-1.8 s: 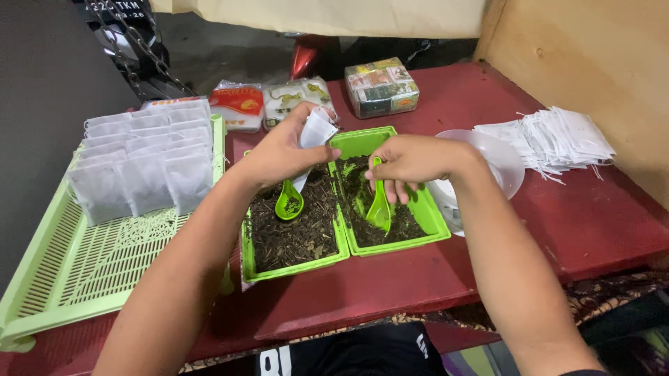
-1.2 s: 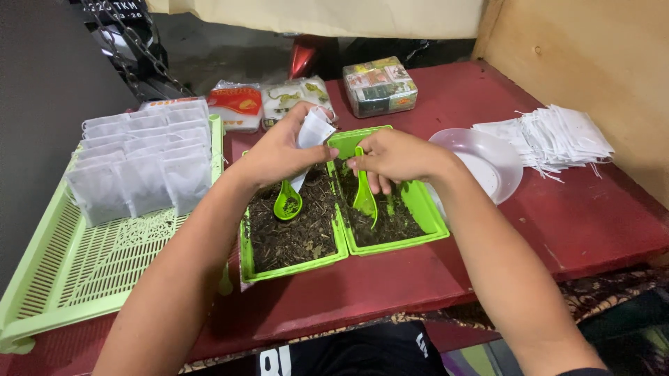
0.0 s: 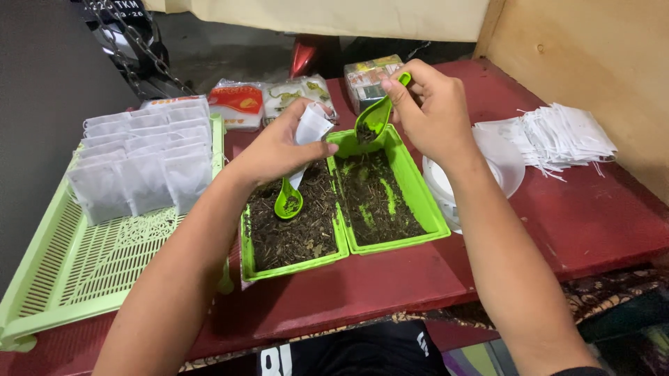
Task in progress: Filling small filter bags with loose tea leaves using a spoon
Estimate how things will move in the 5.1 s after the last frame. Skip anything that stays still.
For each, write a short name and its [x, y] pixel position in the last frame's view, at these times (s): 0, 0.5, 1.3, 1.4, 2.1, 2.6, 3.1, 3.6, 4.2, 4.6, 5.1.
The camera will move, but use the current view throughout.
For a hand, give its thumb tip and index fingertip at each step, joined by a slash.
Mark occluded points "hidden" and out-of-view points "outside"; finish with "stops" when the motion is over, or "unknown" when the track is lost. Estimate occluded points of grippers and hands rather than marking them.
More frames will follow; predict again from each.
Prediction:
green plastic spoon: [379, 111] [373, 119] [391, 199] [383, 201] [372, 181] [367, 178] [364, 158] [362, 151] [375, 105] [381, 92] [379, 91]
right hand: [385, 82]/[390, 96] [377, 113]/[371, 112] [359, 169]/[378, 179] [357, 177]/[373, 190] [372, 150]/[371, 144] [357, 138]/[358, 147] [362, 125]/[367, 138] [370, 120]/[370, 134] [402, 64]/[400, 87] [418, 51]/[409, 71] [411, 60]/[409, 76]

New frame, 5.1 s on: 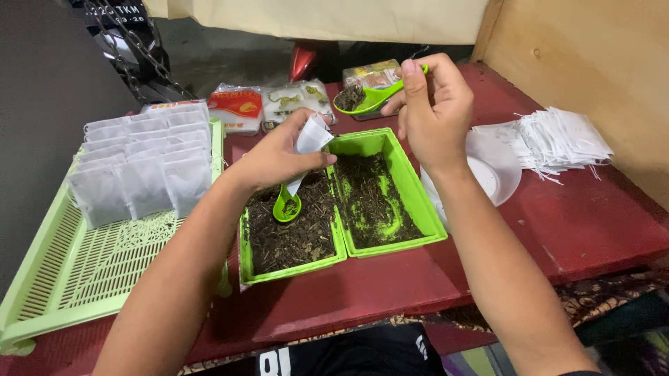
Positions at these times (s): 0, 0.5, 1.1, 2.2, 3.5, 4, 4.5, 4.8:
green plastic spoon: [376, 95] [362, 103] [358, 103] [358, 101] [393, 188] [390, 194] stops
left hand: [333, 159]/[328, 130] [334, 157]/[325, 132] [334, 158]/[324, 133] [334, 158]/[326, 132] [326, 154]/[320, 113] [328, 156]/[324, 115] stops
right hand: [407, 64]/[406, 80] [388, 82]/[384, 90] [384, 88]/[377, 91] [387, 87]/[378, 90] [397, 151]/[403, 150] [372, 131]/[362, 124] [344, 146]/[330, 122] [332, 149]/[324, 133]

